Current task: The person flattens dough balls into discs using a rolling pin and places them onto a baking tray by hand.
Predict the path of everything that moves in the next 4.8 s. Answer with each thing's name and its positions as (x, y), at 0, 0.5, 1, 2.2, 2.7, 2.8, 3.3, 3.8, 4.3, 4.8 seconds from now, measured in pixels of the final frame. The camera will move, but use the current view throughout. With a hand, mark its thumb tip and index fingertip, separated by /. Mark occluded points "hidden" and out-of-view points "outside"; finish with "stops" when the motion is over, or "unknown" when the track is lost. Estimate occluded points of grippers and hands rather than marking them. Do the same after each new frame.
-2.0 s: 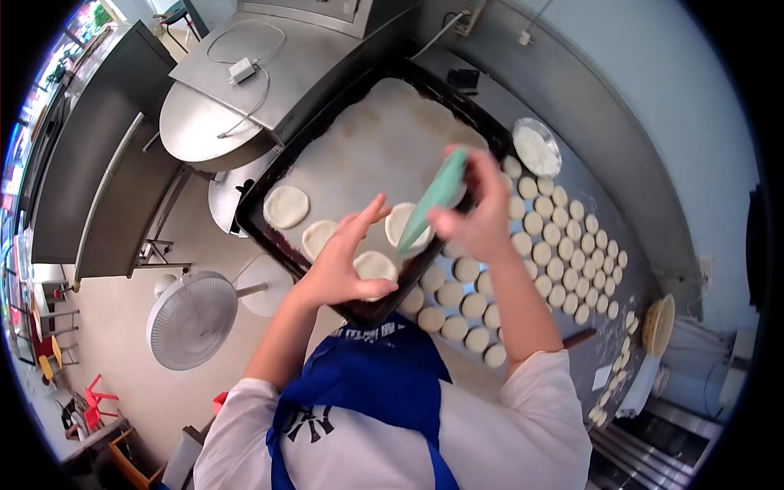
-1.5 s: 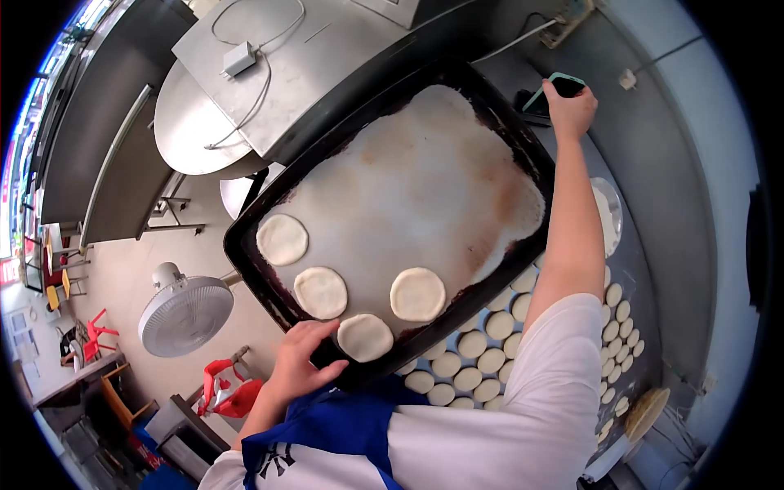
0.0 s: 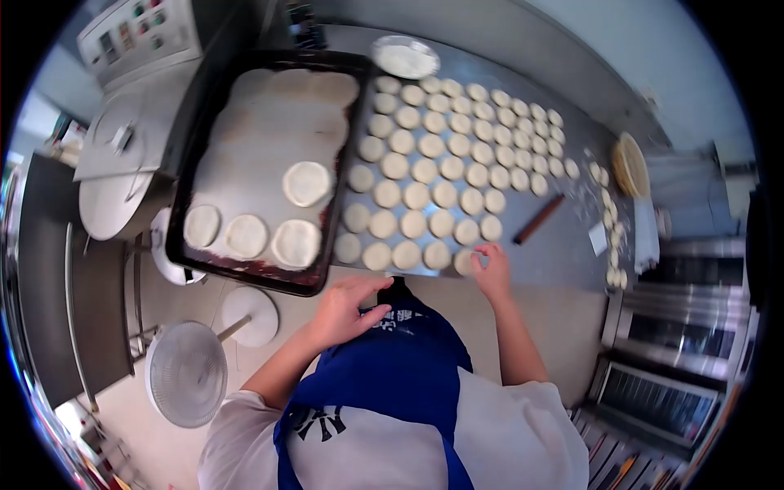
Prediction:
brown wooden rolling pin: (539, 218) (556, 223) (564, 221) (545, 225) (546, 229) (540, 227) (540, 224) (565, 242) (566, 250) (567, 250)
round white dough piece: (572, 169) (572, 169) (579, 169) hidden hidden hidden hidden (556, 244) stops
left hand: (385, 309)/(388, 283) (516, 303)/(519, 281) (524, 247)/(533, 230) (514, 248)/(518, 228) (515, 258)/(514, 235) (512, 260)/(511, 237) (513, 251)/(512, 230) (531, 259)/(533, 242) (534, 284)/(534, 254) (533, 279)/(539, 251)
right hand: (474, 256)/(478, 250) (529, 240)/(527, 227) (568, 173)/(567, 169) (528, 244)/(533, 242) (527, 253)/(531, 235) (524, 251)/(527, 227) (521, 238)/(527, 214) (548, 243)/(551, 237) (549, 267)/(555, 246) (551, 266)/(555, 248)

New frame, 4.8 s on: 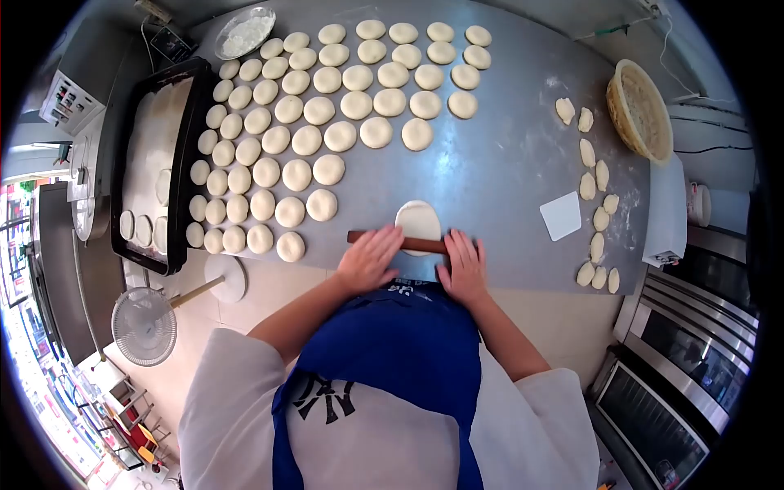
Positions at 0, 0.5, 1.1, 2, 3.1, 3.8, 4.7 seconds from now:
brown wooden rolling pin: (413, 244) (419, 248) (426, 237) (417, 204) (442, 235) (414, 237) (399, 185)
round white dough piece: (418, 228) (421, 224) (417, 234) (416, 230) (169, 138) stops
round white dough piece: (416, 135) (416, 135) (416, 135) (416, 135) (416, 135) (416, 135) (417, 233)
left hand: (397, 274)/(403, 235) (410, 228)/(403, 221) (410, 230)/(400, 193) (408, 197)/(408, 178) (149, 140)/(160, 130) (269, 183)/(265, 156) (389, 213)/(385, 186)
right hand: (438, 257)/(448, 230) (440, 264)/(449, 243) (451, 247)/(453, 233) (437, 189)/(445, 161) (451, 263)/(459, 248) (430, 239)/(444, 219) (408, 214)/(414, 208)

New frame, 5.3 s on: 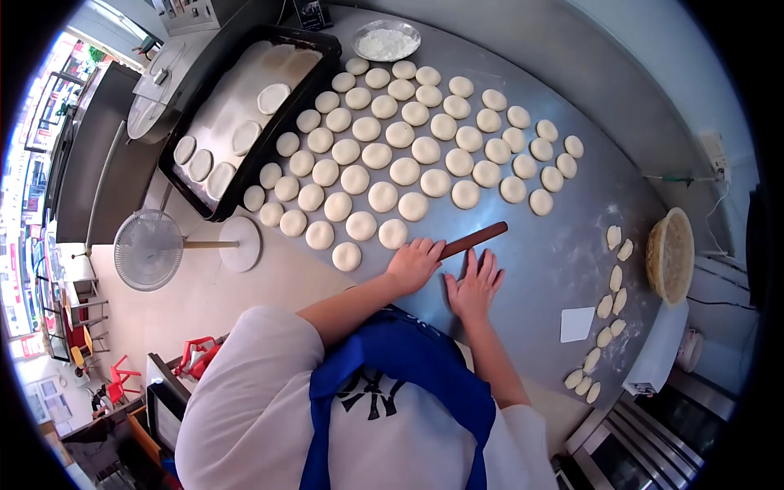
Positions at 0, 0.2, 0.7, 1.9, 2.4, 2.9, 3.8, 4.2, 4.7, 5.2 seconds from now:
brown wooden rolling pin: (456, 246) (453, 248) (473, 277) (459, 318) (473, 285) (469, 269) (455, 313) (471, 295) (476, 290) (464, 296)
round white dough piece: (461, 295) (460, 295) (463, 295) (471, 296) (467, 283) (465, 278) (469, 286) (309, 80) (309, 66) (303, 64)
left hand: (438, 265)/(443, 242) (436, 267)/(439, 244) (445, 291)/(457, 271) (473, 295)/(473, 283) (476, 272)/(479, 240) (457, 266)/(461, 227) (469, 286)/(467, 278) (284, 70)/(302, 67) (299, 50)/(305, 56) (404, 266)/(423, 252)
right hand: (448, 275)/(474, 253) (454, 265)/(482, 246) (466, 283)/(479, 268) (471, 329)/(483, 318) (491, 299)/(496, 292) (487, 272)/(508, 251) (476, 321)/(486, 309) (476, 316)/(488, 305) (470, 314)/(484, 306) (469, 299)/(481, 285)

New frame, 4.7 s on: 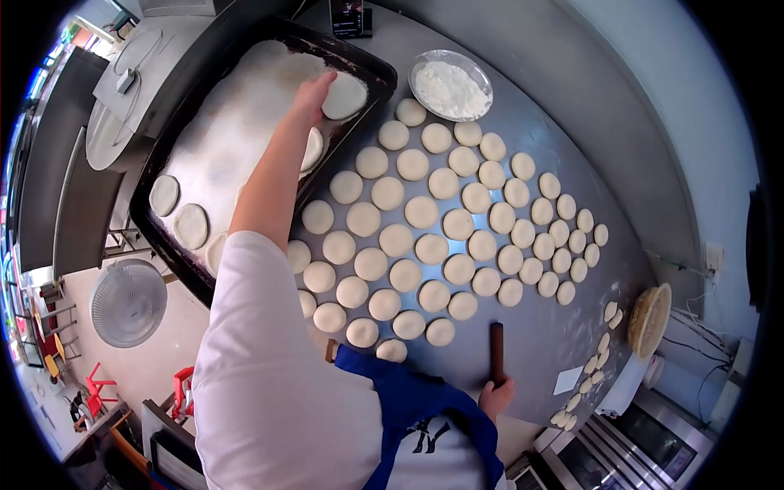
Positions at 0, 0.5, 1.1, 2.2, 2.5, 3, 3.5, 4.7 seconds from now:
brown wooden rolling pin: (496, 364) (493, 379) (481, 370) (482, 347) (479, 345) (496, 376) (499, 374) (478, 372)
round white dough piece: (440, 332) (440, 332) (444, 347) (481, 369) (489, 373) (493, 373) (495, 373) (476, 360)
left hand: (333, 71)/(336, 77) (461, 380)/(477, 364) (465, 384)/(469, 371) (465, 362)/(475, 345) (458, 363)/(469, 344) (482, 376)/(497, 354) (484, 375)/(501, 351) (463, 363)/(473, 336)
right hand: (491, 385)/(503, 378) (497, 381)/(509, 371) (448, 354)/(457, 343) (485, 359)/(504, 343) (491, 350)/(510, 332) (505, 376)/(512, 374) (512, 375)/(528, 361) (485, 378)/(506, 361)

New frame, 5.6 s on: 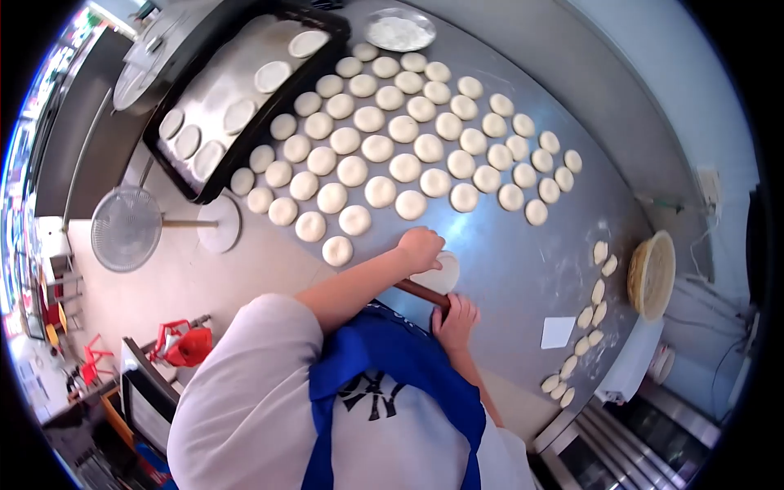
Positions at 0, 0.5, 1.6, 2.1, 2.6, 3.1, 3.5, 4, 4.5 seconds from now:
brown wooden rolling pin: (431, 296) (427, 297) (423, 281) (423, 294) (406, 242) (408, 240) (401, 246) (424, 272) (443, 288)
round white dough piece: (436, 272) (344, 208) (215, 101) stops
round white dough piece: (337, 251) (337, 251) (337, 251) (331, 259) (442, 290) (441, 288) (441, 286) (440, 284) (449, 282)
left hand: (439, 267)/(437, 252) (329, 196)/(328, 190) (343, 234)/(350, 225) (416, 299)/(428, 288) (409, 249)/(414, 230) (410, 249)/(415, 229) (396, 261)/(402, 237) (419, 282)/(434, 261) (425, 289)/(436, 255)
right hand: (438, 305)/(453, 289) (442, 312)/(450, 301) (429, 288)/(438, 274) (331, 257)/(340, 245) (438, 280)/(441, 273) (427, 282)/(438, 279) (423, 263)/(456, 239) (444, 270)/(455, 261) (460, 300)/(478, 285)

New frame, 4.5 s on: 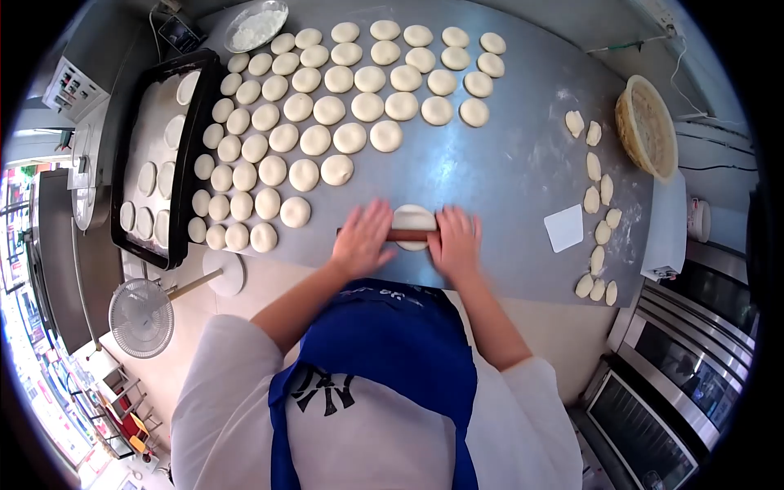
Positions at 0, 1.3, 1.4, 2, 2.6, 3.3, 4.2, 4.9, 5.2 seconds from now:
brown wooden rolling pin: (405, 235) (385, 219) (354, 216) (411, 218) (410, 204) (421, 272) (399, 200) (404, 255) (415, 231)
round white dough piece: (413, 227) (396, 236) (396, 238) (402, 229) (404, 227) (417, 241) (399, 227) (315, 245) (138, 179)
left hand: (389, 245)/(382, 206) (380, 250)/(371, 227) (354, 249)/(343, 241) (400, 205)/(390, 163) (396, 197)/(387, 154) (415, 243)/(407, 232) (390, 195)/(397, 171) (327, 237)/(320, 235) (127, 183)/(136, 171)
right hand: (431, 239)/(442, 216) (416, 209)/(426, 201) (392, 213)/(400, 198) (427, 209)/(442, 203) (430, 181)/(445, 154) (448, 276)/(449, 266) (425, 189)/(440, 163) (433, 253)/(434, 238) (434, 254)/(441, 240)

